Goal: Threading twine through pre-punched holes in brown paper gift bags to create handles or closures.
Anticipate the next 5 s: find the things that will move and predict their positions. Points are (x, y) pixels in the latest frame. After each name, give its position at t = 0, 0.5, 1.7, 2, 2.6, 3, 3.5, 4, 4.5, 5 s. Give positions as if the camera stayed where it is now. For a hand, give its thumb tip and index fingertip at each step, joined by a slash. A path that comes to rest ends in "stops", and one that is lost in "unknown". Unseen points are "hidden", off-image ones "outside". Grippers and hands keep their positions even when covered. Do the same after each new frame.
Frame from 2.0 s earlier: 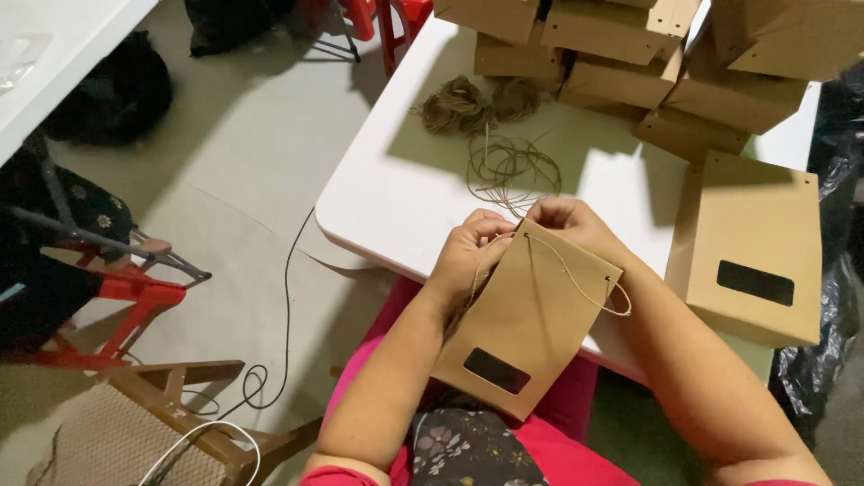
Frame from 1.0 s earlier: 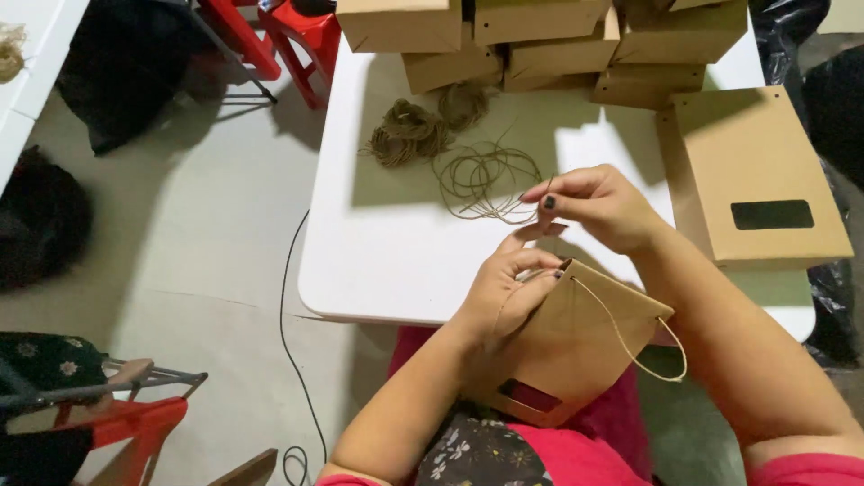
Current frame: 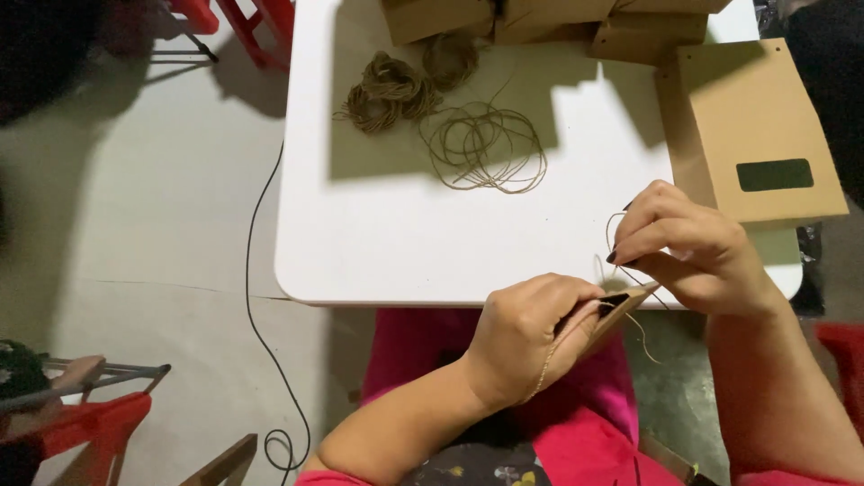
brown paper gift bag with window: (602, 327) (605, 326) (594, 333) (615, 334) (619, 336) (619, 334) (598, 330) (546, 321) (547, 325) (560, 329)
piece of twine: (630, 279) (628, 281) (597, 292) (630, 317) (631, 321) (629, 322) (605, 307) (530, 247) (523, 246) (529, 254)
left hand: (596, 307)/(601, 299) (589, 305)/(599, 296) (582, 299)/(588, 294) (607, 316)/(609, 310) (608, 321)/(609, 316) (606, 319)/(605, 317) (582, 305)/(585, 300) (523, 260)/(529, 250) (521, 256)/(518, 254) (463, 264)/(452, 261)
right hand: (624, 259)/(618, 263) (620, 262)/(617, 265) (626, 289)/(608, 292) (643, 277)/(628, 272) (633, 280)/(638, 305) (634, 277)/(631, 300) (622, 279)/(603, 295) (558, 252)/(548, 229) (546, 249)/(543, 238) (570, 254)/(564, 255)

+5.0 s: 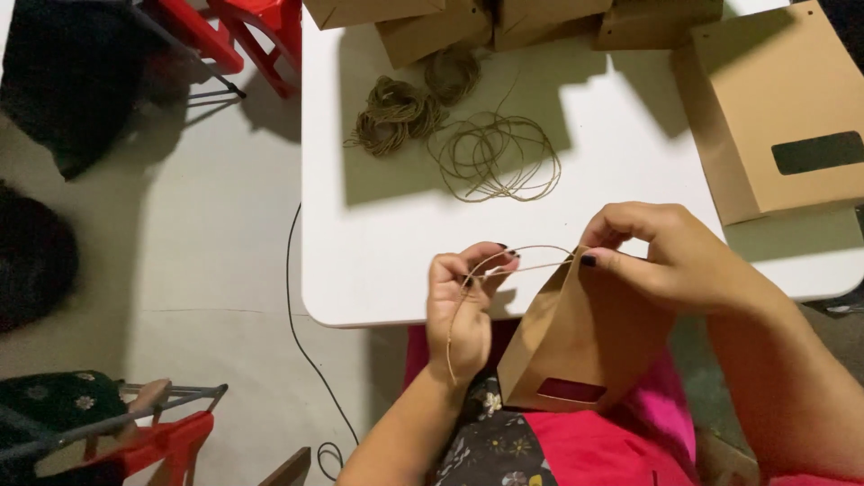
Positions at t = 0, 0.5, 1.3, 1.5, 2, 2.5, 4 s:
brown paper gift bag with window: (587, 335) (561, 341) (564, 332) (567, 336) (573, 330) (566, 331) (574, 341)
piece of twine: (547, 259) (542, 299) (555, 281) (559, 288) (538, 266) (568, 266) (585, 287)
left hand: (480, 276)/(469, 273) (403, 279)/(399, 272) (482, 278)/(502, 258) (495, 283)/(508, 278) (470, 256)/(486, 241) (520, 257)/(527, 263) (529, 257)/(511, 282)
right hand: (591, 255)/(584, 257) (585, 263)/(578, 269) (596, 258)/(587, 261) (592, 272)/(587, 275) (594, 257)/(594, 268) (634, 267)/(631, 252) (648, 300)/(668, 272)

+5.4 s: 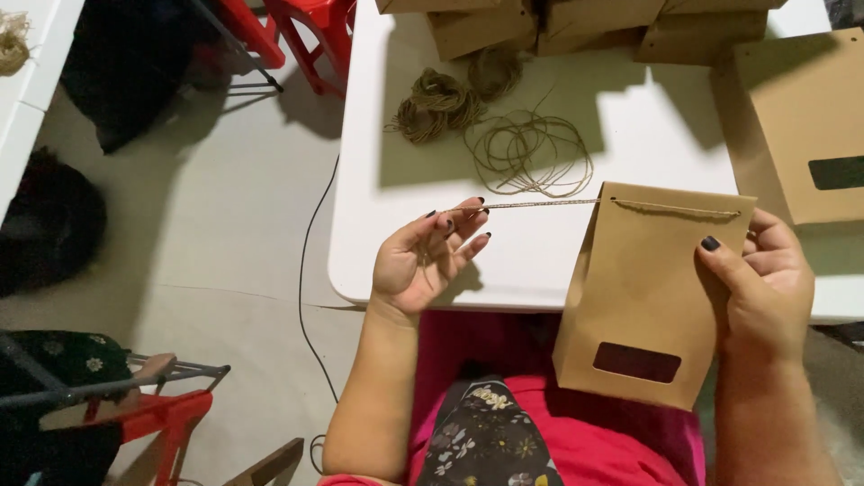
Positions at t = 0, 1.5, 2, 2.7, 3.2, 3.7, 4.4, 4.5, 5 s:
brown paper gift bag with window: (653, 294) (597, 344) (608, 354) (588, 333) (617, 330) (620, 339) stops
piece of twine: (594, 201) (594, 277) (611, 283) (547, 235) (543, 232) (590, 230) (595, 246) stops
left hand: (434, 218)/(449, 226) (552, 258)/(560, 266) (533, 276)/(538, 278) (436, 202)/(444, 215) (468, 204)/(454, 171) (549, 241)/(556, 234) (566, 255)/(576, 246) (567, 258)/(581, 247) (569, 262)/(582, 252)
right hand: (706, 244)/(727, 208) (650, 285)/(673, 244) (708, 298)/(692, 284) (663, 250)/(658, 235) (660, 235)/(657, 220) (628, 225)/(632, 208) (615, 235)/(617, 240) (608, 243)/(608, 244) (619, 250)/(615, 243)

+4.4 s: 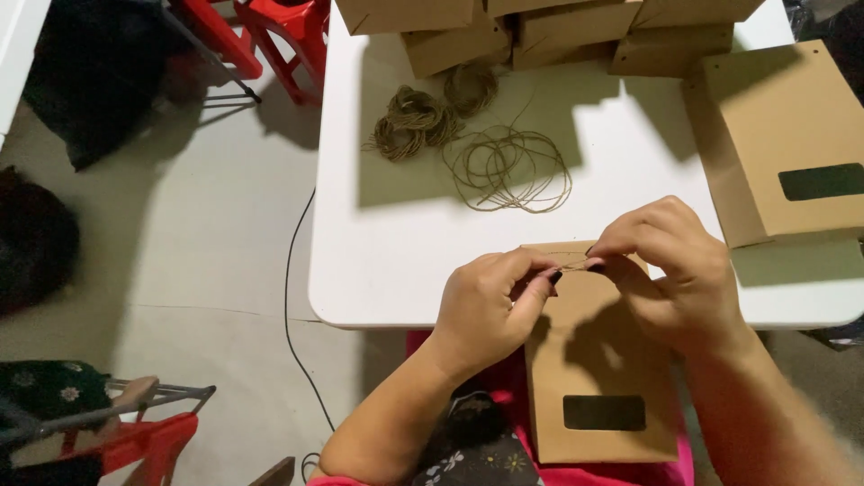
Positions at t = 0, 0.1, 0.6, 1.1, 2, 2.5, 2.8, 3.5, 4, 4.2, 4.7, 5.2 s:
brown paper gift bag with window: (599, 356) (599, 356) (599, 356) (599, 356) (599, 356) (604, 366) (612, 382) (621, 401) (600, 393) (586, 408) (579, 394) (587, 387)
piece of twine: (572, 266) (571, 267) (576, 268) (577, 268) (580, 272) (513, 270) (512, 280) (517, 308) (481, 306) (490, 333) (613, 312) (580, 304)
left hand: (544, 275)/(554, 266) (546, 279)/(559, 267) (548, 283)/(560, 272) (552, 283)/(561, 289) (558, 288)/(567, 294) (378, 215)/(383, 231) (367, 234)/(350, 235) (330, 260)/(328, 273) (347, 232)/(347, 239) (454, 213)/(451, 211) (643, 281)/(640, 294) (565, 262)/(616, 280)
right hand: (592, 254)/(593, 260) (585, 263)/(585, 264) (596, 269)/(592, 263) (610, 269)/(598, 257) (609, 275)/(606, 273) (626, 286)/(622, 249) (650, 316)/(657, 280) (687, 332)/(699, 315) (675, 347)/(671, 343) (664, 376)/(653, 368) (661, 289)/(654, 271) (682, 282)/(683, 291)

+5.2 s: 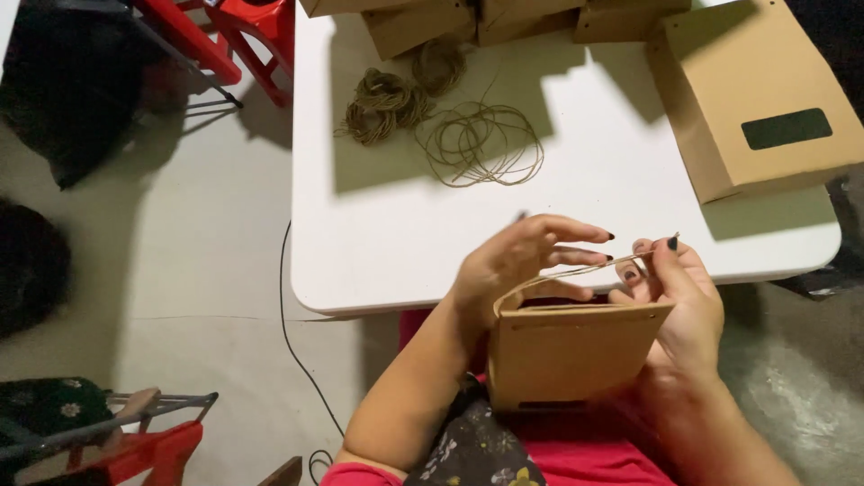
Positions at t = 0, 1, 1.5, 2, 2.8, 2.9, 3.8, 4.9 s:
brown paper gift bag with window: (574, 356) (539, 332) (549, 344) (546, 321) (523, 333) stops
piece of twine: (560, 274) (602, 257) (595, 293) (571, 249) (575, 258) (575, 259) (570, 255) (569, 251)
left hand: (536, 228)/(588, 243) (504, 267)/(506, 259) (519, 286)/(515, 265) (525, 251)/(544, 244) (568, 270)/(560, 285) (566, 271)/(563, 280) (558, 249)/(563, 261) (561, 251)/(559, 260)
right hand: (657, 243)/(659, 252) (685, 240)/(692, 251) (604, 330)/(584, 334) (570, 263)/(564, 273) (545, 301)/(542, 303) (547, 303)/(544, 305) (576, 257)/(581, 255) (582, 256)/(573, 255)

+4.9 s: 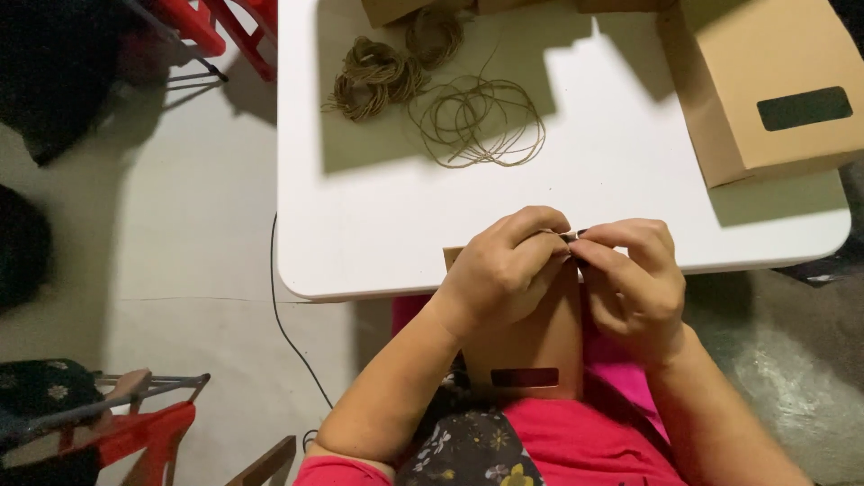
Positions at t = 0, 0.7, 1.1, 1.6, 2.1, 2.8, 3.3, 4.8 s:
brown paper gift bag with window: (524, 324) (521, 326) (522, 326) (523, 326) (522, 328) (520, 318) (529, 315) (546, 322)
piece of twine: (570, 240) (571, 249) (572, 245) (572, 243) (569, 242) (556, 249) (562, 249) (587, 244)
left hand: (561, 240)/(559, 250) (553, 236)/(559, 242) (564, 242)/(562, 244) (567, 243)/(564, 245) (564, 249)/(559, 258) (520, 247)/(531, 235) (510, 246)/(513, 250) (539, 261)/(555, 234)
right hand: (583, 245)/(573, 245) (578, 244)/(579, 246) (578, 246)/(581, 245) (579, 252)/(581, 246) (578, 255)/(572, 249) (582, 255)/(578, 256) (606, 234)/(608, 243) (614, 238)/(610, 237)

